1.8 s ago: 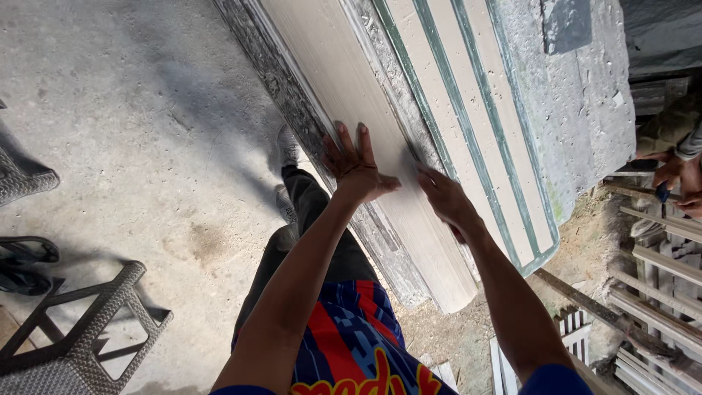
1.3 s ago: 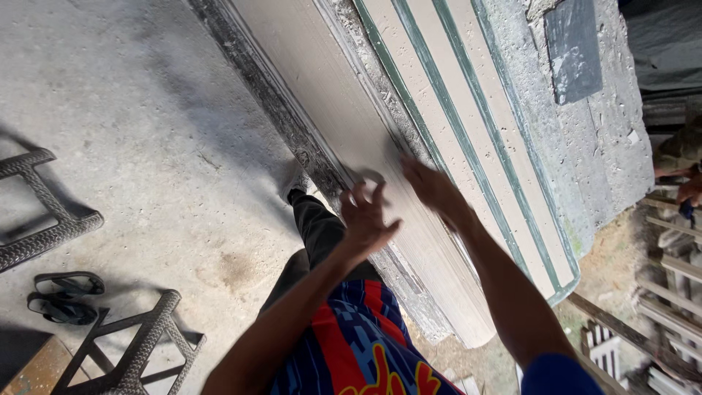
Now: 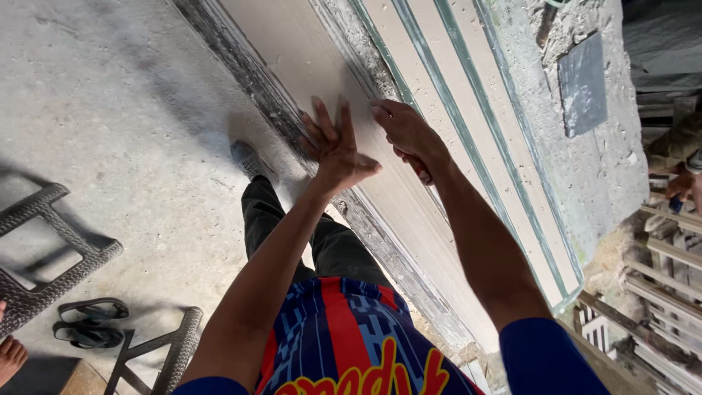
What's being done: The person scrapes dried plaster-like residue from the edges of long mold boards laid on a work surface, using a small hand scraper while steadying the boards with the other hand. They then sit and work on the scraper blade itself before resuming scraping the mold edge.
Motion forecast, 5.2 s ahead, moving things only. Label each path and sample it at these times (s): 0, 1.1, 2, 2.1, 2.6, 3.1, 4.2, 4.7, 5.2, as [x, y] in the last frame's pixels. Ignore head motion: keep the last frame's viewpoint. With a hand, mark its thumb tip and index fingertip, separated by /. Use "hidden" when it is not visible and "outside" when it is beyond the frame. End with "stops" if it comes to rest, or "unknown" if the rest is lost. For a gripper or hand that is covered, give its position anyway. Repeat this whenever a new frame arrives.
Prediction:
dark-bladed scraper with red-orange handle: [399, 143] [436, 197] [375, 112] [340, 45] [380, 106] [394, 116] [387, 135] outside outside
left hand: [386, 168]/[339, 100] [344, 111]/[280, 17] [345, 107]/[282, 14] [344, 108]/[282, 15] [350, 110]/[290, 20] [349, 110]/[299, 26] outside outside outside
right hand: [379, 115]/[377, 110] [410, 170]/[409, 162] [348, 76]/[351, 61] [302, 1]/outside [343, 61]/[348, 64] [360, 79]/[365, 78] [362, 108]/[372, 104] outside outside

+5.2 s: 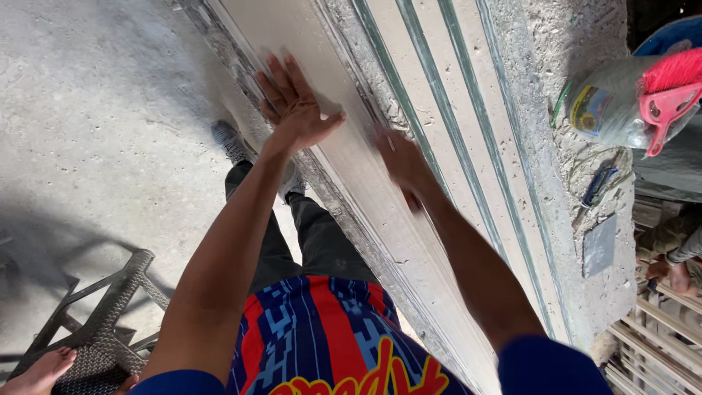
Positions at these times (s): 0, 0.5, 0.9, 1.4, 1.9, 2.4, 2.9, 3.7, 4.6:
dark-bladed scraper with red-orange handle: [396, 169] [437, 236] [361, 95] [408, 174] outside outside [379, 83] outside [356, 8]
left hand: [347, 113]/[285, 51] [313, 49]/outside [308, 59]/outside [307, 61]/outside [309, 61]/outside [317, 64]/outside [315, 67]/outside outside outside
right hand: [370, 130]/[372, 118] [415, 203]/[416, 196] [326, 52]/[331, 44] [378, 134]/[383, 127] outside outside [353, 47]/[360, 54] outside outside/[354, 1]

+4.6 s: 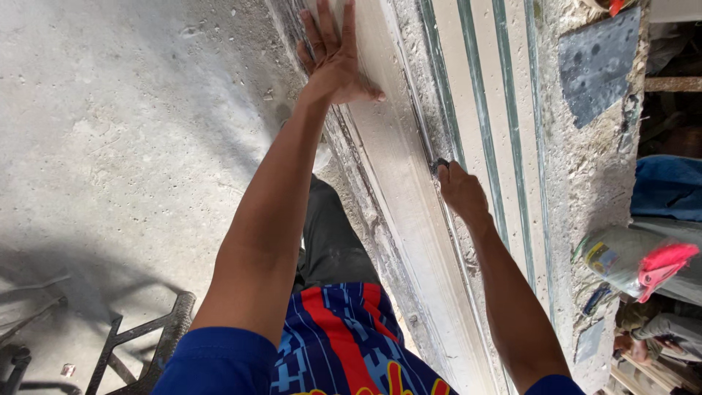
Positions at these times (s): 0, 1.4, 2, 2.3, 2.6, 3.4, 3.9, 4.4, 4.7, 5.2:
dark-bladed scraper with red-orange handle: [452, 185] [457, 178] [452, 197] [459, 253] [403, 94] [404, 73] [431, 195] [404, 142] [409, 134] [425, 153]
left hand: [385, 99]/outside [391, 91]/outside [391, 89]/outside [381, 99]/outside [376, 108]/[337, 9] [371, 119]/[338, 30] [348, 42]/outside [341, 61]/outside [342, 61]/outside [345, 64]/outside
right hand: [442, 167]/[449, 176] [446, 160]/[456, 175] [442, 189]/[451, 184] [446, 241]/[448, 216] [406, 104]/[405, 90] [387, 66]/[387, 60] [410, 161]/[409, 154] [395, 116]/[392, 111] [386, 93]/[384, 83] [398, 108]/[394, 104]

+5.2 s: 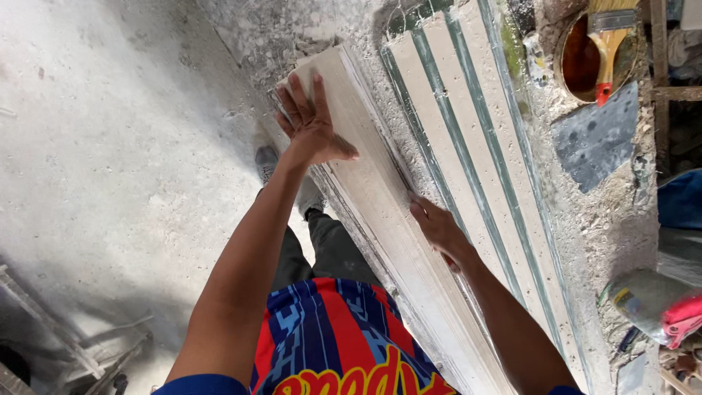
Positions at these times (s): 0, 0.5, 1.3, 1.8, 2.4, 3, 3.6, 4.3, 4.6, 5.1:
dark-bladed scraper with red-orange handle: [432, 230] [427, 217] [384, 140] [410, 162] [406, 145] [414, 167] [390, 123] [375, 107] [384, 126] [379, 118]
left hand: [357, 158]/[311, 77] [357, 157]/[310, 75] [359, 156]/[314, 74] [363, 158]/[318, 77] [366, 155]/[322, 77] [369, 157]/[327, 84] [360, 147]/[315, 72] [357, 161]/[311, 85] stops
right hand: [404, 196]/[402, 184] [403, 191]/[403, 179] [370, 112]/[369, 107] [395, 143]/[403, 151] [388, 120]/[396, 134] [400, 147]/[410, 155] [383, 106]/[388, 115] [365, 95]/[367, 102] [369, 108]/[378, 117] [365, 106]/[373, 115]

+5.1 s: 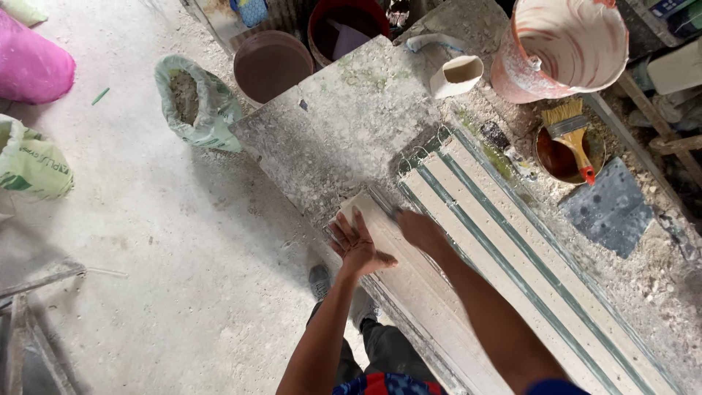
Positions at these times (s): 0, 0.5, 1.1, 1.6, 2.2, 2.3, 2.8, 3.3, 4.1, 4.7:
dark-bladed scraper with red-orange handle: [410, 224] [376, 179] [403, 231] [406, 251] [371, 212] [386, 222] [377, 223] [381, 259] [386, 309] [357, 268]
left hand: [399, 261]/[352, 212] [396, 262]/[348, 213] [397, 268]/[349, 218] [397, 268]/[349, 218] [393, 268]/[347, 220] [397, 267]/[349, 219] [395, 271]/[350, 222] [381, 261]/[348, 217] [330, 245]/[345, 227] [305, 255]/[337, 241]
right hand: [397, 217]/[405, 222] [361, 170]/[368, 173] [391, 225]/[389, 217] [390, 242]/[390, 229] [358, 205]/[360, 207] [370, 216]/[371, 210] [360, 208]/[366, 201] [448, 295]/[450, 295] [387, 289]/[392, 279] [383, 268]/[379, 264]

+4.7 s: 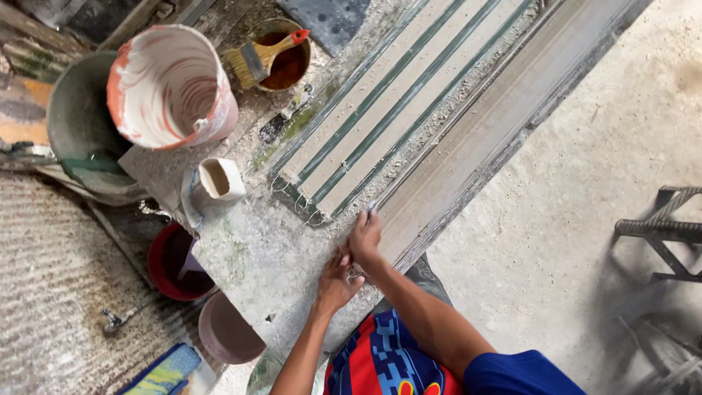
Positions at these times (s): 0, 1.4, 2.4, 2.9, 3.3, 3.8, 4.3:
dark-bladed scraper with red-orange handle: [367, 228] [386, 225] [334, 276] [332, 295] [333, 276] [318, 283] [334, 258]
scraper with white and yellow handle: [286, 114] [286, 114] [312, 281] [318, 286] [320, 284] [317, 285] [313, 283]
left hand: [364, 275]/[348, 246] [297, 119]/[280, 103] [322, 302]/[303, 284] [331, 299]/[338, 302] [322, 299]/[330, 304] [316, 298]/[324, 302] [310, 296]/[319, 294]
right hand: [363, 205]/[362, 206] [387, 234]/[385, 216] [333, 281]/[342, 284] [323, 293]/[335, 288] [321, 278]/[335, 273] [311, 286]/[326, 279] [321, 264]/[335, 265]

